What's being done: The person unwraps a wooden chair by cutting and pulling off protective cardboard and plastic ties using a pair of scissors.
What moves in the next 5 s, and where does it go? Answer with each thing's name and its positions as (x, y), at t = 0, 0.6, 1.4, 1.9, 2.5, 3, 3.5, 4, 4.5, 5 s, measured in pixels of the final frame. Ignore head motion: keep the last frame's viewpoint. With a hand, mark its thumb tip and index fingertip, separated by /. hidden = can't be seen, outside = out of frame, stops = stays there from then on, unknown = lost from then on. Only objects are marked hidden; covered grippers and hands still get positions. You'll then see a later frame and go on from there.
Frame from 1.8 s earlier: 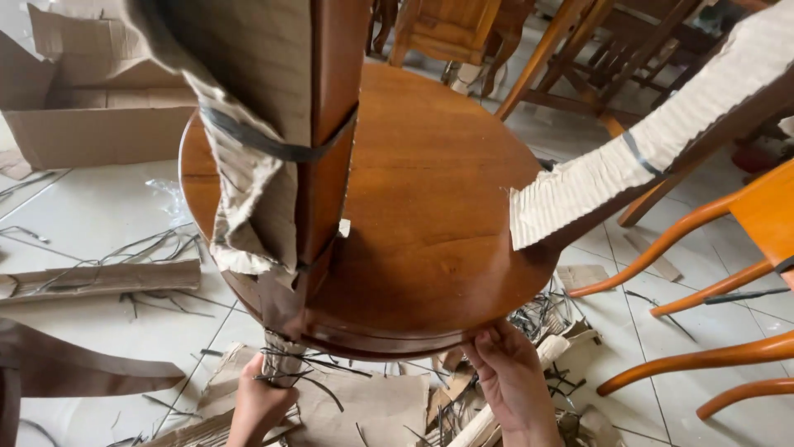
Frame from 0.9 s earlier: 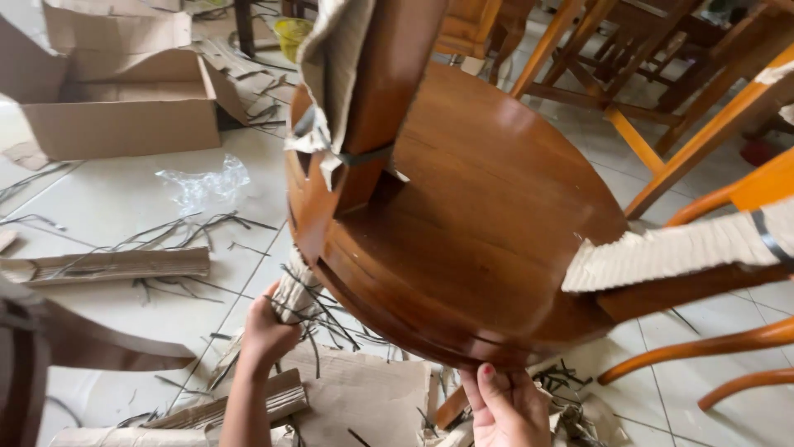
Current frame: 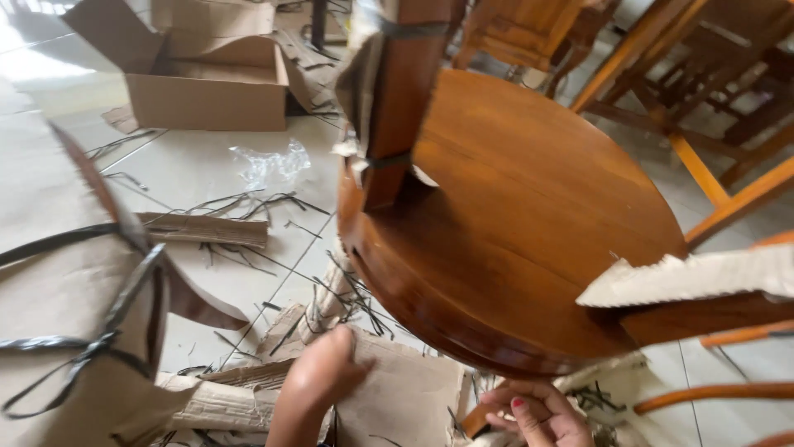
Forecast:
round-seated wooden chair: (509, 217) (523, 210) (446, 179) (440, 179) (456, 185) (476, 189) (487, 187) (493, 193) (481, 184) (481, 184)
curled corrugated cardboard strip: (521, 421) (521, 421) (521, 421) (521, 421) (521, 421) (521, 421) (521, 421) (521, 421) (542, 392) (540, 388)
left hand: (373, 368)/(358, 344) (531, 377)/(498, 337) (419, 327)/(382, 275) (436, 377)/(373, 282) (425, 380)/(415, 378) (418, 381)/(416, 345) (429, 370)/(423, 336) (418, 416)/(395, 365) outside outside/(465, 444)
right hand: (517, 404)/(510, 396) (483, 417)/(496, 384) (387, 410)/(407, 388) (478, 358)/(490, 381) (582, 312)/(558, 298) (592, 316)/(556, 293) (602, 323)/(574, 295) (554, 390)/(549, 349) (509, 438)/(507, 431) outside/(491, 410)

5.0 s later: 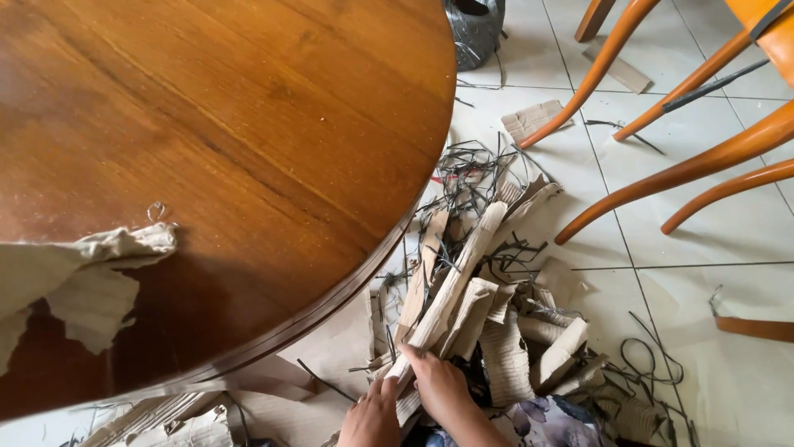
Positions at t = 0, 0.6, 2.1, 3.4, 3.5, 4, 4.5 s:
curled corrugated cardboard strip: (449, 293) (416, 342) outside outside outside (240, 409) (240, 409)
left hand: (390, 408)/(390, 382) (367, 413)/(372, 362) outside outside/(90, 438) outside/(89, 437) outside outside
right hand: (425, 379)/(403, 341) (396, 372)/(394, 363) outside/(218, 435) (244, 396)/(244, 381) (246, 396)/(250, 383) outside outside

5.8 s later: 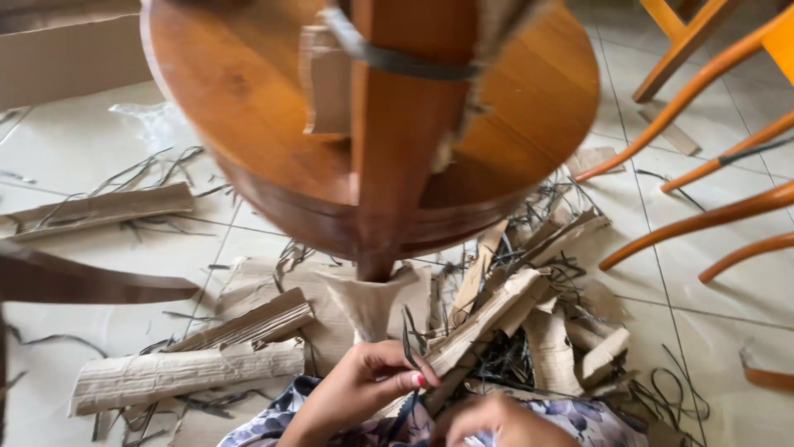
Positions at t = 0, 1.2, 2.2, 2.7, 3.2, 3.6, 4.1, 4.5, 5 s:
curled corrugated cardboard strip: (370, 305) (337, 287) (324, 295) (318, 282) (279, 273) stops
gray plastic tie: (411, 345) (399, 270) (373, 264) (298, 278) (362, 289) (377, 293) (377, 302) (356, 302) (357, 290)
left hand: (430, 381)/(434, 385) (347, 291)/(323, 261) (334, 264)/(328, 246) (330, 267)/(325, 264) (342, 289)/(335, 285) (352, 303)/(353, 289) (345, 309)/(345, 296) (346, 322)/(346, 317) (350, 302)/(347, 298)
right hand: (440, 444)/(457, 442) (398, 292)/(401, 277) (401, 276)/(392, 288) (385, 286)/(389, 273) (374, 307)/(375, 296) (328, 335)/(323, 328) (380, 311)/(377, 301) (372, 295)/(377, 283) (390, 290)/(384, 288)

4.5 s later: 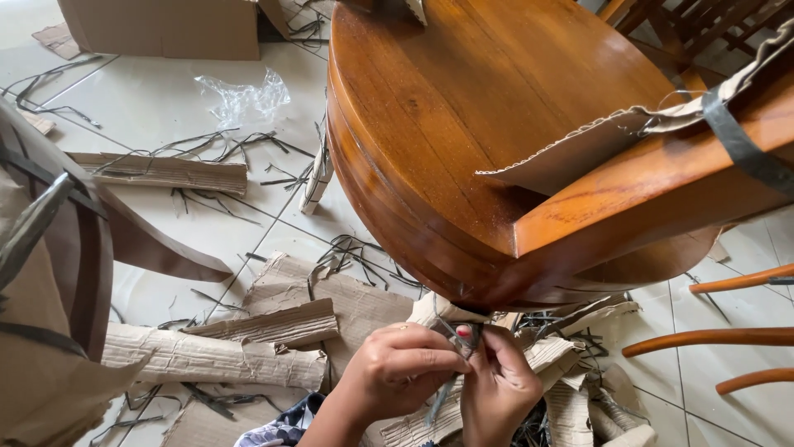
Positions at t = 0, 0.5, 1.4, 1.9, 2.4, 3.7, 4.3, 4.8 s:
gray plastic tie: (457, 348) (456, 334) (458, 319) (441, 316) (462, 327) (433, 301) (437, 310) (450, 319)
left hand: (456, 370)/(464, 366) (454, 347)/(457, 343) (413, 274)/(424, 291) (442, 323)/(443, 312) (442, 324)/(442, 317) (429, 314)/(388, 293) (423, 319)/(398, 283) (416, 298)/(403, 281)
right hand: (462, 340)/(470, 329) (488, 341)/(476, 336) (480, 355)/(475, 360) (471, 343)/(467, 343) (432, 369)/(432, 369) (450, 317)/(444, 305) (440, 326)/(450, 306) (472, 367)/(494, 347)

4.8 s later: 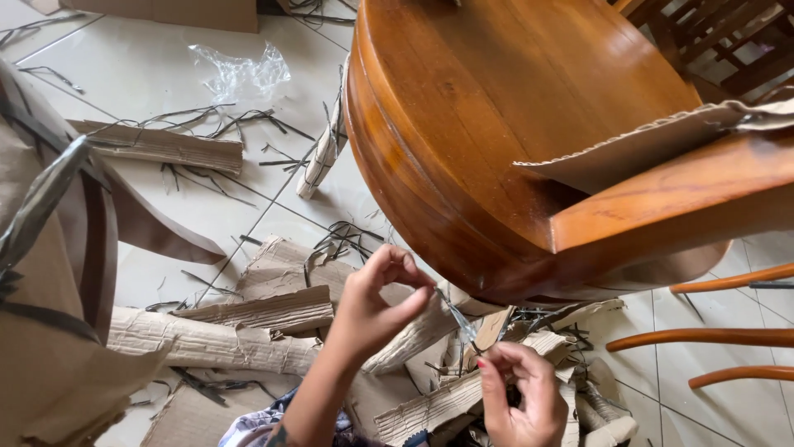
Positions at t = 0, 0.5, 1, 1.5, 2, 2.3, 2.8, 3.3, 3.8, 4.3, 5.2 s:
short dark plastic tie: hidden hidden (445, 369) (491, 372) (455, 390) (453, 382) (563, 421) (527, 420) hidden hidden hidden
thin dark plastic tie: hidden hidden hidden hidden hidden hidden hidden hidden hidden (542, 400) (570, 407)
left hand: (427, 296)/(416, 278) (411, 407)/(423, 403) (426, 419)/(432, 394) (470, 394)/(468, 395) (442, 377)/(445, 379) (392, 378)/(393, 385) outside/(445, 445) (531, 446)/(540, 444) (522, 432)/(520, 433) outside/(485, 402) (562, 434)/(561, 435)
right hand: (479, 367)/(503, 348) (494, 423)/(486, 407) (454, 373)/(462, 361) (534, 389)/(520, 351) (472, 405)/(468, 400) (495, 397)/(492, 395) (550, 416)/(549, 415) (531, 426)/(515, 424) (604, 409)/(640, 411) (553, 416)/(545, 407) (596, 393)/(577, 395)

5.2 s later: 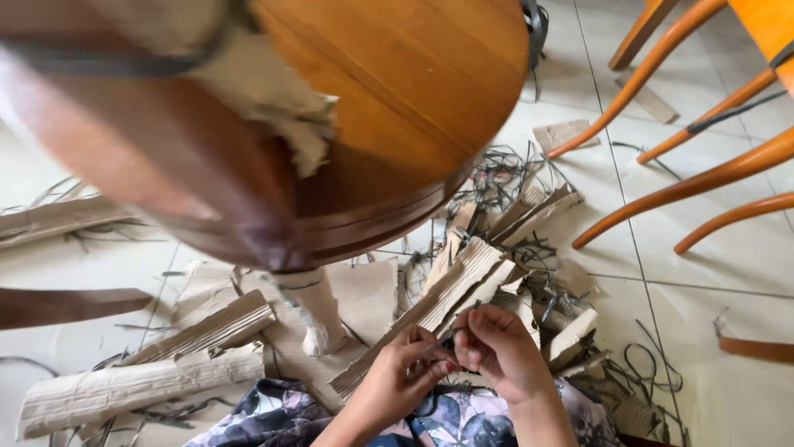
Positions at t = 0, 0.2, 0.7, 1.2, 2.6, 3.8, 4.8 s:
thin dark plastic tie: (452, 338) (399, 363) (330, 339) (283, 281) (274, 344) (254, 330) (275, 315)
left hand: (446, 366)/(449, 368) (399, 373)/(406, 373) (253, 343)/(256, 322) (253, 290)/(279, 270) (245, 363)/(244, 363) (245, 285)/(248, 300) (273, 293)/(272, 307)
right hand: (473, 316)/(458, 324) (402, 356)/(395, 328) (406, 351)/(411, 346) (343, 306)/(331, 300) (294, 344)/(297, 335) (258, 374)/(254, 377) (265, 370)/(256, 370)

